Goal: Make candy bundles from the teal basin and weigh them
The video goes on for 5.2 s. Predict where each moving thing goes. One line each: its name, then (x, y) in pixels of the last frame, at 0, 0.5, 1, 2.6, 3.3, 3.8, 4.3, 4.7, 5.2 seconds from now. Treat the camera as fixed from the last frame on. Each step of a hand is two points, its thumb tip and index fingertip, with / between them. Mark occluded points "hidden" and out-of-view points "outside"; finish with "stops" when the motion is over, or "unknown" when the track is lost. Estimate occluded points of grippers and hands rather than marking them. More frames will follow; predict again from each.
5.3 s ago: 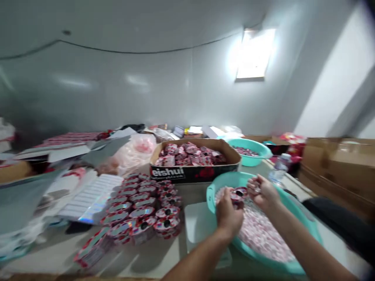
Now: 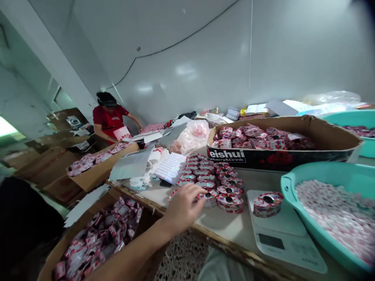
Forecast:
left hand: (205, 200)/(208, 197) (172, 202)/(175, 192) (178, 191)/(180, 185) (243, 214)/(252, 217) unknown

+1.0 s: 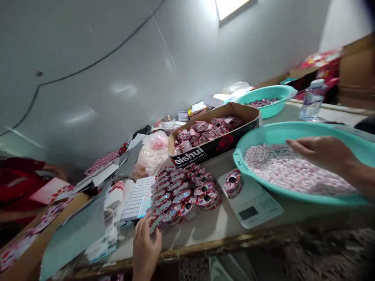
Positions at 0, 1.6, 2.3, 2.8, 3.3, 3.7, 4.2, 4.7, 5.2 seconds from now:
left hand: (156, 228)/(156, 219) (215, 226)/(223, 223) unknown

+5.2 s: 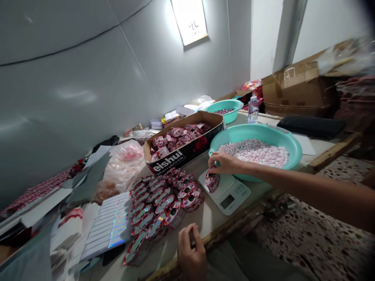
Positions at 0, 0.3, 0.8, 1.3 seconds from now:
right hand: (211, 171)/(212, 168) (217, 154)/(219, 156) (243, 164)/(246, 165) (231, 152)/(231, 156)

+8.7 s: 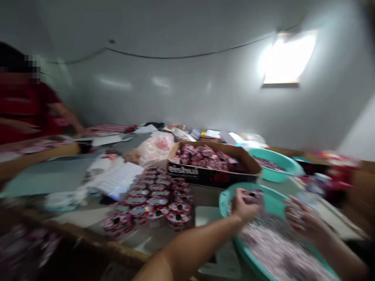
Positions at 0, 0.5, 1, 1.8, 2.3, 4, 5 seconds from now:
pink oval candy container: hidden hidden (267, 216) (265, 213) (264, 210) (255, 199) (258, 201)

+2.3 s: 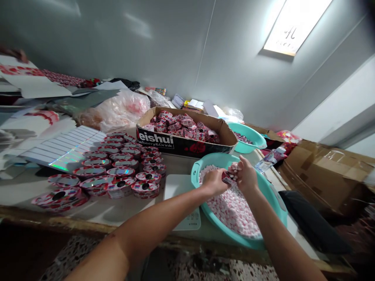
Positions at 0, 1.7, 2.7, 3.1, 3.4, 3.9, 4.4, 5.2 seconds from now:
pink oval candy container: (229, 178) (223, 169) (225, 170) (224, 169) (227, 174) stops
handful of pink and white candies: hidden hidden hidden (252, 186) (246, 167) (237, 168) (237, 167) (252, 171)
left hand: (231, 186)/(230, 177) (231, 178)/(225, 166) (230, 176)/(224, 167) (228, 178)/(223, 167) (228, 184)/(228, 172) (228, 187)/(229, 175) (229, 187)/(229, 175) (228, 185)/(228, 172)
right hand: (240, 156)/(243, 167) (227, 162)/(226, 165) (214, 204)/(224, 212) (248, 170)/(249, 180) (247, 154)/(249, 161) (238, 155)/(239, 162) (240, 156)/(240, 163) (258, 161)/(259, 168)

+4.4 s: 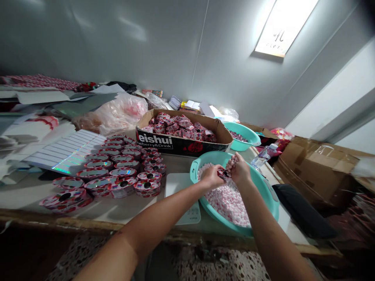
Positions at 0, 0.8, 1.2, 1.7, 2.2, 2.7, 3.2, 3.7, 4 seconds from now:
handful of pink and white candies: (232, 163) (246, 166) (244, 166) (237, 164) (234, 166) (232, 164) (248, 167) (248, 170) (241, 166)
left hand: (225, 183)/(225, 171) (224, 181)/(225, 169) (225, 180)/(225, 167) (226, 181)/(224, 168) (225, 182)/(225, 170) (226, 182)/(226, 172) (228, 180)/(226, 167) (226, 175)/(221, 166) (226, 179)/(226, 170)
right hand: (235, 153)/(235, 160) (251, 157)/(253, 163) (249, 157)/(251, 163) (242, 156)/(242, 161) (238, 155)/(237, 162) (235, 151)/(235, 161) (258, 157)/(256, 164) (252, 161)/(253, 164) (244, 156)/(245, 160)

